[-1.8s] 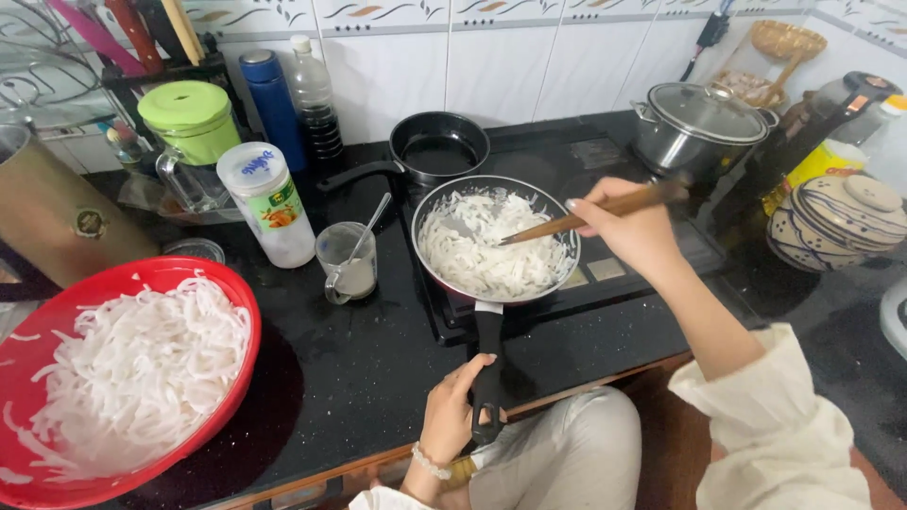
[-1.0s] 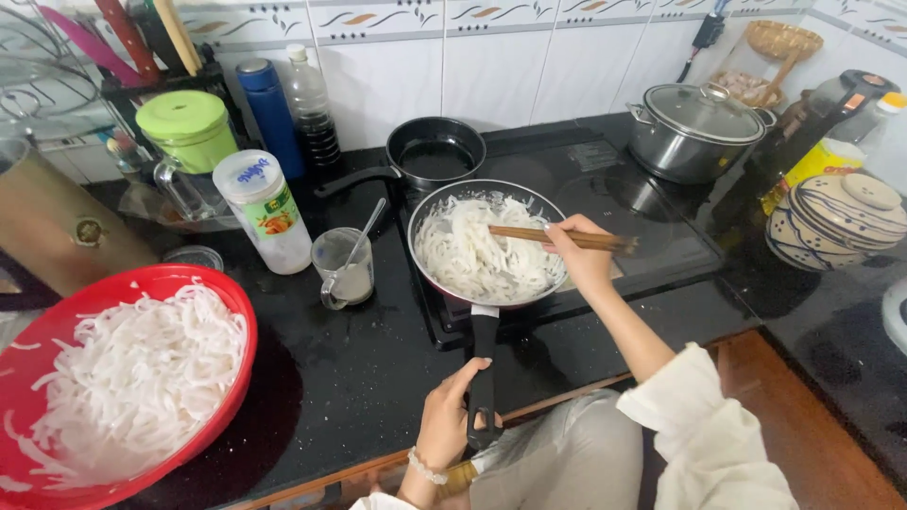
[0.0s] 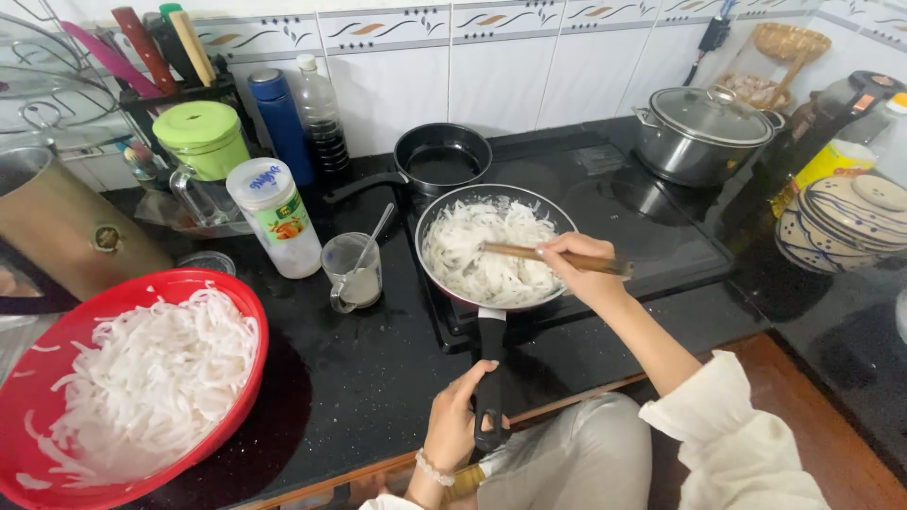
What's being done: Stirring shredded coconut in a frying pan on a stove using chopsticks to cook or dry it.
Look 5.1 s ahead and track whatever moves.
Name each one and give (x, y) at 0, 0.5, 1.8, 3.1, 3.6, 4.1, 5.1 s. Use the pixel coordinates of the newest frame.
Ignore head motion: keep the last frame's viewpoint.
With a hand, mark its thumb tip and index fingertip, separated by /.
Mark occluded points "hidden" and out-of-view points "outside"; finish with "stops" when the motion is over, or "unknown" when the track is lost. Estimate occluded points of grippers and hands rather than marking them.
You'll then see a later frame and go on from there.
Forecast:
pair of wooden chopsticks: (554, 256) (618, 285) (576, 259) (589, 263) (559, 283) (602, 269) (569, 245)
right hand: (546, 253)/(547, 254) (600, 270)/(602, 277) (568, 248)/(571, 257) (581, 255)/(582, 265) (557, 279)/(556, 282) (594, 260)/(595, 264) (565, 239)/(564, 242)

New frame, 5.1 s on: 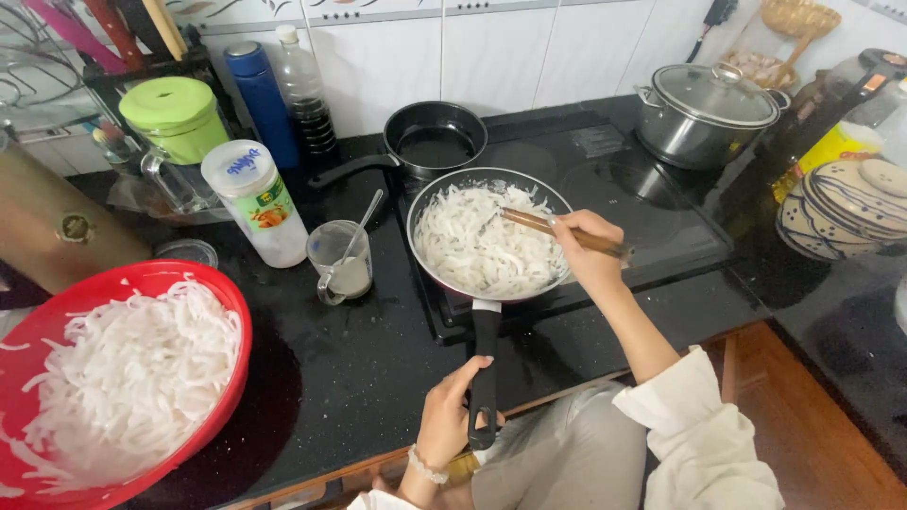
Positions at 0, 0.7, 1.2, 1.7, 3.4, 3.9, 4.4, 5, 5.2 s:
pair of wooden chopsticks: (564, 232) (627, 307) (620, 318) (582, 301) (560, 282) stops
left hand: (502, 423)/(489, 363) (495, 422)/(490, 363) (508, 412)/(495, 361) (495, 400)/(489, 362) (491, 404)/(493, 359) (500, 403)/(495, 360) (499, 404)/(494, 359) (506, 392)/(494, 352) (508, 396)/(496, 354)
right hand: (560, 226)/(559, 229) (609, 298)/(611, 300) (614, 327)/(617, 317) (583, 335)/(584, 304) unknown

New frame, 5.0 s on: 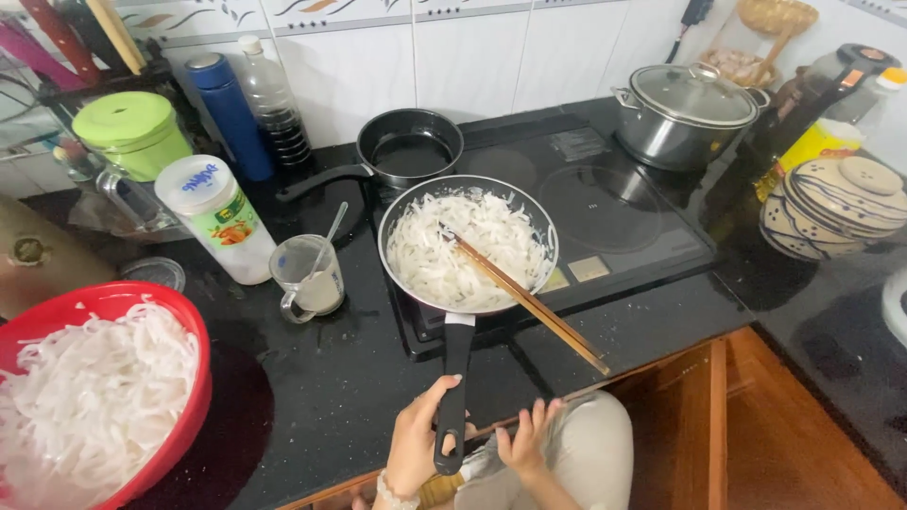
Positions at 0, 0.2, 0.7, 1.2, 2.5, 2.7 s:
left hand: (467, 427)/(457, 381) (469, 430)/(459, 383) (467, 432)/(460, 384) (468, 432)/(458, 384) (460, 439)/(458, 384) (457, 442)/(458, 385)

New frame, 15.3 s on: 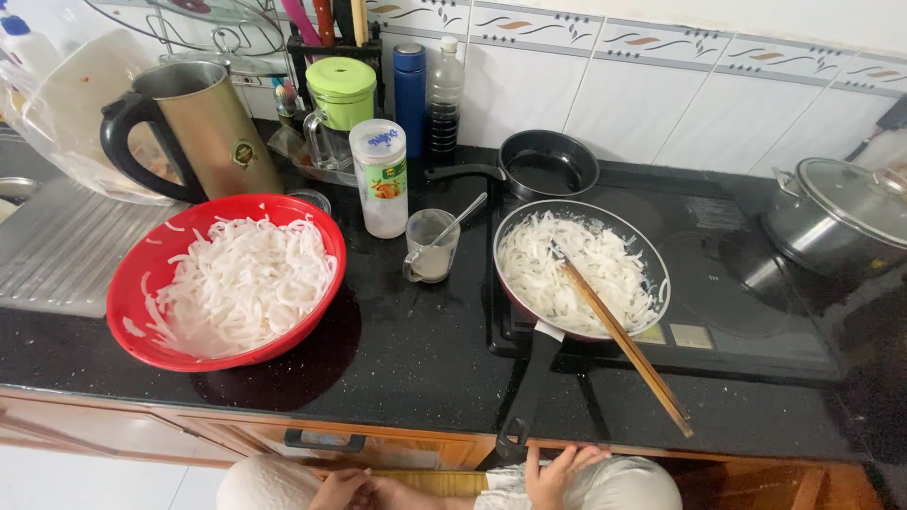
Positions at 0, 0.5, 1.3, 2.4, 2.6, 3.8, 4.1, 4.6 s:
pair of wooden chopsticks: (622, 339) (622, 339) (655, 292) (631, 292) (642, 265) (612, 251) (648, 281) (607, 273)
left hand: (364, 473)/(373, 486) (460, 502)/(456, 509) (548, 417)/(549, 365) (549, 411)/(546, 360) stops
right hand: (533, 446)/(575, 440) (543, 454)/(577, 441) (673, 292)/(665, 294) (616, 276)/(618, 286) (626, 246)/(631, 259) (604, 239)/(605, 251) (627, 271)/(628, 285) (597, 264)/(600, 278)

